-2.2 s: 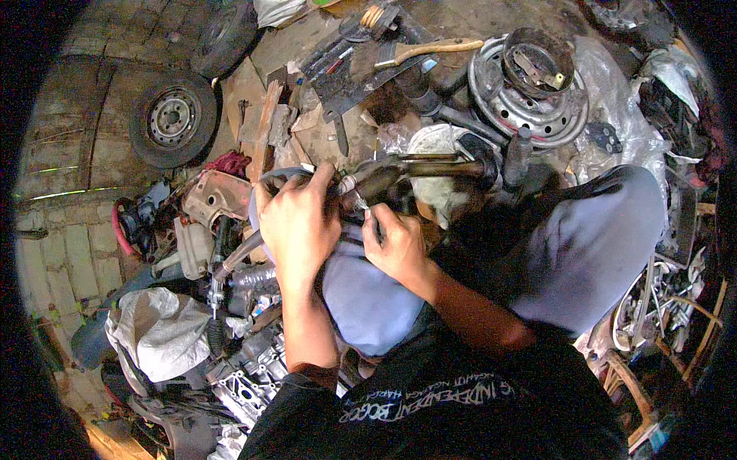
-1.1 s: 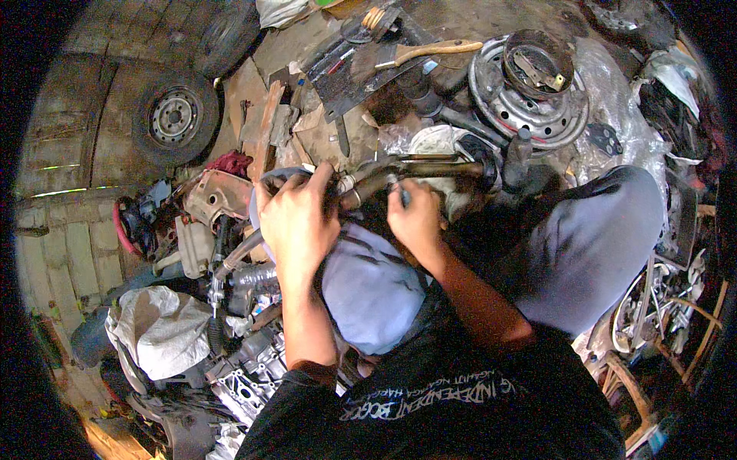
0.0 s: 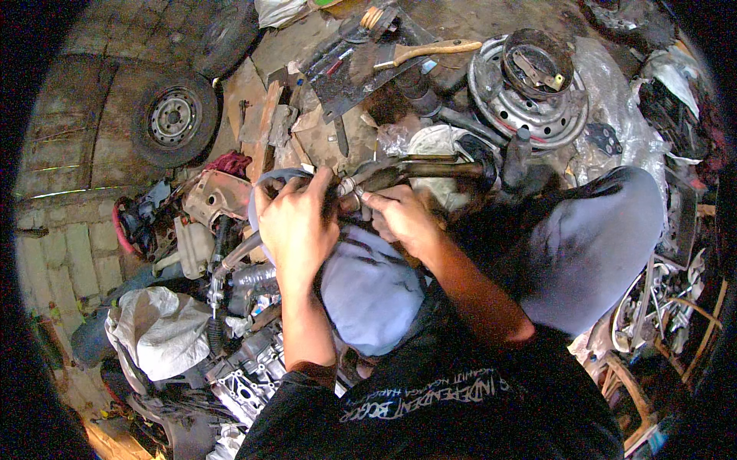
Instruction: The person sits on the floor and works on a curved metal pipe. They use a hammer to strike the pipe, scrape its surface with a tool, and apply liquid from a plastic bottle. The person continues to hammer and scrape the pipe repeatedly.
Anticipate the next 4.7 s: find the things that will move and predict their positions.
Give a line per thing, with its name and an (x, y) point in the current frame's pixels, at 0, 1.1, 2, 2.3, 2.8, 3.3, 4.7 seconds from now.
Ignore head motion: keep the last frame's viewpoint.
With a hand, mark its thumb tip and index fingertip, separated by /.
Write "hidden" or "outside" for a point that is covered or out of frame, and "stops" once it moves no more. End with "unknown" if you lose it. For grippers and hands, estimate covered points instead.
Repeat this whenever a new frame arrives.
curved metal pipe with black rubber hose: (354, 187) (356, 186) (353, 183) (349, 175) (341, 162) (352, 172) (346, 175)
small metal scraper blade: (364, 200) (388, 185) (391, 195) (392, 189) (395, 181) (390, 180) (375, 193)
left hand: (327, 205)/(323, 180) (331, 203)/(328, 180) (319, 201)/(299, 182) (254, 245)/(226, 231) (231, 251)/(218, 231) (231, 282)/(225, 261) (233, 280)/(226, 272)
right hand: (363, 194)/(368, 214) (384, 185)/(384, 203) (390, 192)/(382, 207) (392, 182)/(381, 185) (395, 174)/(386, 184) (391, 180)/(390, 199) (376, 194)/(379, 215)

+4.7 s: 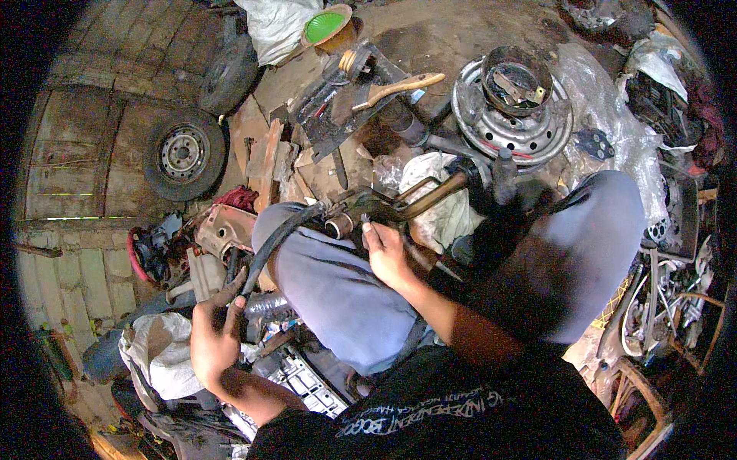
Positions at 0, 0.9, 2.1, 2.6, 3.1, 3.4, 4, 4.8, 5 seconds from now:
curved metal pipe with black rubber hose: (334, 209) (335, 212) (283, 142) (296, 151) (340, 135) (329, 126) (332, 119) (361, 110) (359, 113)
clear plastic bottle: (504, 177) (504, 177) (514, 177) (505, 168) (522, 183) (560, 72) (519, 144) (526, 151) (521, 151)
left hand: (237, 302)/(232, 296) (238, 305)/(231, 300) (216, 73)/(217, 73) (329, 78)/(288, 49) (357, 65)/(325, 28) (282, 26)/(284, 26) (313, 44)/(320, 31) (343, 16)/(340, 25) (342, 13)/(342, 27)
right hand: (367, 224)/(372, 244) (377, 211)/(382, 232) (522, 167)/(523, 155) (495, 168)/(526, 162) (518, 156)/(546, 165) (605, 66)/(620, 64) (490, 144)/(510, 118) (476, 151)/(502, 125) (475, 151)/(499, 125)

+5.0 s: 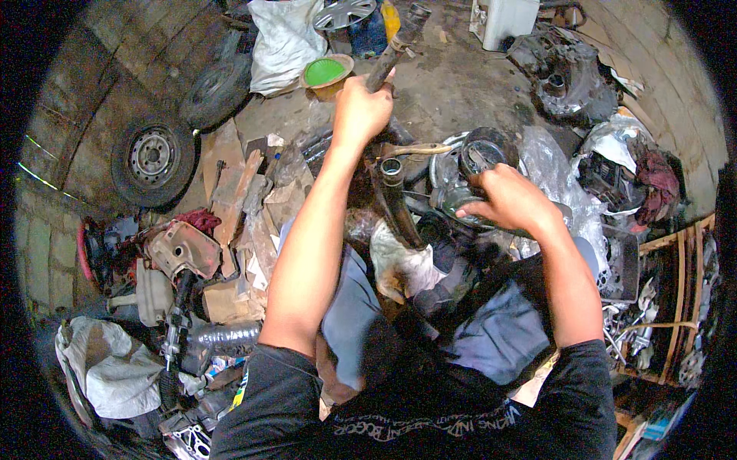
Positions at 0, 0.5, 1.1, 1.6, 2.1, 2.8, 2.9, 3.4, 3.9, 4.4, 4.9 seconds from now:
curved metal pipe with black rubber hose: (378, 164) (376, 164) (377, 165) (360, 177) (345, 183) (346, 181) (347, 181) (351, 182) (353, 181) (356, 181) (359, 182)
clear plastic bottle: (507, 213) (507, 214) (501, 219) (515, 219) (513, 209) (504, 206) (506, 209) (511, 212) (496, 212) (485, 211) (477, 207)
left hand: (393, 76)/(382, 87) (393, 75)/(383, 84) (412, 90)/(404, 70) (299, 56)/(317, 93) (263, 79)/(287, 107) (276, 76)/(293, 99) (278, 75)/(294, 99) (284, 75)/(297, 97) (292, 70)/(309, 99) (297, 70)/(308, 92) (296, 67)/(313, 96)
right hand: (467, 211)/(485, 193) (463, 216)/(486, 194) (464, 220)/(486, 198) (481, 216)/(498, 198) (479, 213)/(494, 191) (465, 210)/(477, 191) (468, 213)/(479, 194) (475, 215)/(482, 195) (457, 225)/(469, 202) (446, 227)/(458, 205) (440, 217)/(454, 199)

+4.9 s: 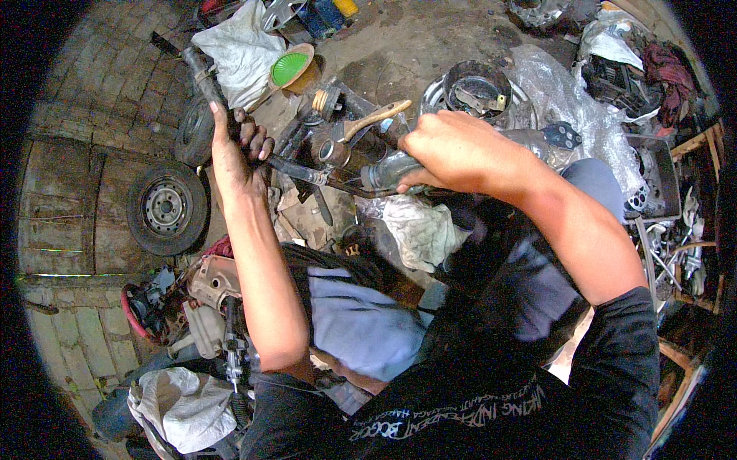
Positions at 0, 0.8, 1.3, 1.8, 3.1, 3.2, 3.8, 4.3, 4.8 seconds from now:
curved metal pipe with black rubber hose: (319, 177) (319, 178) (323, 180) (311, 186) (320, 202) (321, 202) (314, 209) stops
clear plastic bottle: (458, 160) (485, 153) (501, 144) (475, 182) (496, 199) (496, 199) (483, 188) stops
left hand: (210, 102)/(240, 117) (208, 104)/(239, 119) (224, 99)/(252, 117) (209, 123)/(245, 154) (204, 160)/(243, 186) (205, 160)/(243, 186) (201, 166)/(239, 191) stops
right hand: (413, 186)/(426, 159) (447, 175)/(456, 143) (486, 114)/(503, 106) (471, 176)/(490, 165) (512, 171)/(538, 182) (511, 173)/(535, 182) (475, 175)/(499, 160) (493, 166)/(509, 157) (487, 180)/(502, 167)

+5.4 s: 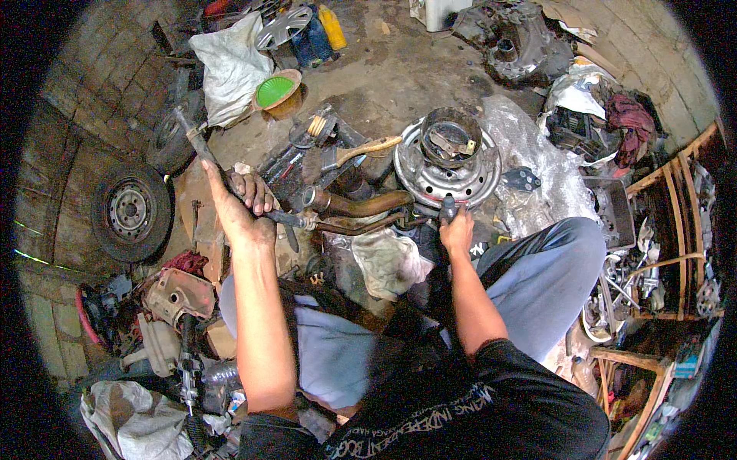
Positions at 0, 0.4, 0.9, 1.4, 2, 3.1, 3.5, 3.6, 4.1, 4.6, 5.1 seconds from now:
curved metal pipe with black rubber hose: (309, 219) (310, 219) (305, 234) (310, 262) (315, 266) (326, 272) stops
small metal scraper blade: hidden (467, 158) (382, 243) (363, 269) (386, 264) (369, 279) (386, 265) (397, 256) (381, 271) (384, 272) (361, 286)
left hand: (204, 162)/(237, 191) (206, 160)/(238, 192) (193, 195)/(230, 215) (192, 244)/(232, 259) (198, 257)/(238, 272) (219, 259)/(246, 272) (220, 258)/(246, 269) (219, 257)/(246, 275) (218, 257)/(245, 280) (220, 259)/(249, 274) (222, 258)/(248, 265)
right hand: (448, 219)/(466, 204) (464, 174)/(462, 160) (378, 255)/(384, 237) (361, 266)/(365, 267) (381, 262)/(385, 252) (366, 268)/(371, 275) (379, 256)/(381, 260) (386, 251)/(388, 251) (376, 261)/(380, 264) (372, 262)/(375, 266) (360, 273)/(362, 279)

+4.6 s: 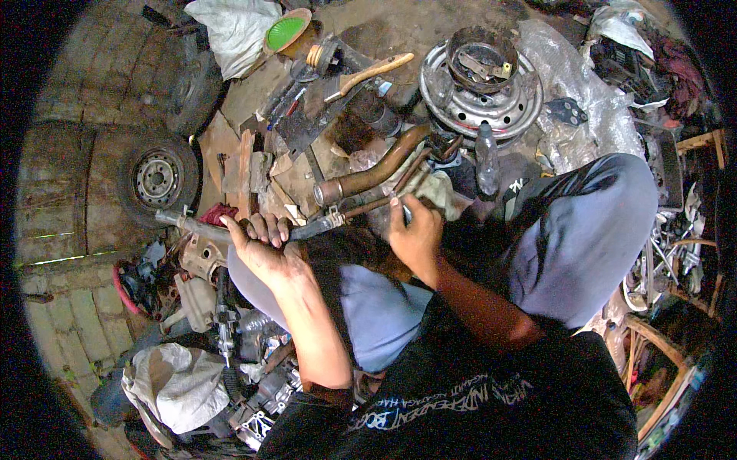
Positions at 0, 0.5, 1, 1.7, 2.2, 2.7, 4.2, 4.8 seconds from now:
small metal scraper blade: (405, 212) (378, 229) (395, 216) (375, 223) (384, 225) (417, 203) (397, 221) (400, 222)
left hand: (217, 217)/(248, 228) (219, 215)/(246, 219) (219, 215)/(246, 219) (220, 216)/(244, 213) (219, 213)/(245, 216) (218, 215)/(248, 229) (218, 243)/(256, 261) (233, 242)/(268, 257)
right hand: (391, 201)/(395, 206) (377, 215)/(381, 221) (383, 207)/(383, 215) (366, 216)/(364, 222) (377, 212)/(375, 226) (408, 193)/(412, 192) (392, 214)/(399, 204) (395, 219)/(403, 215)

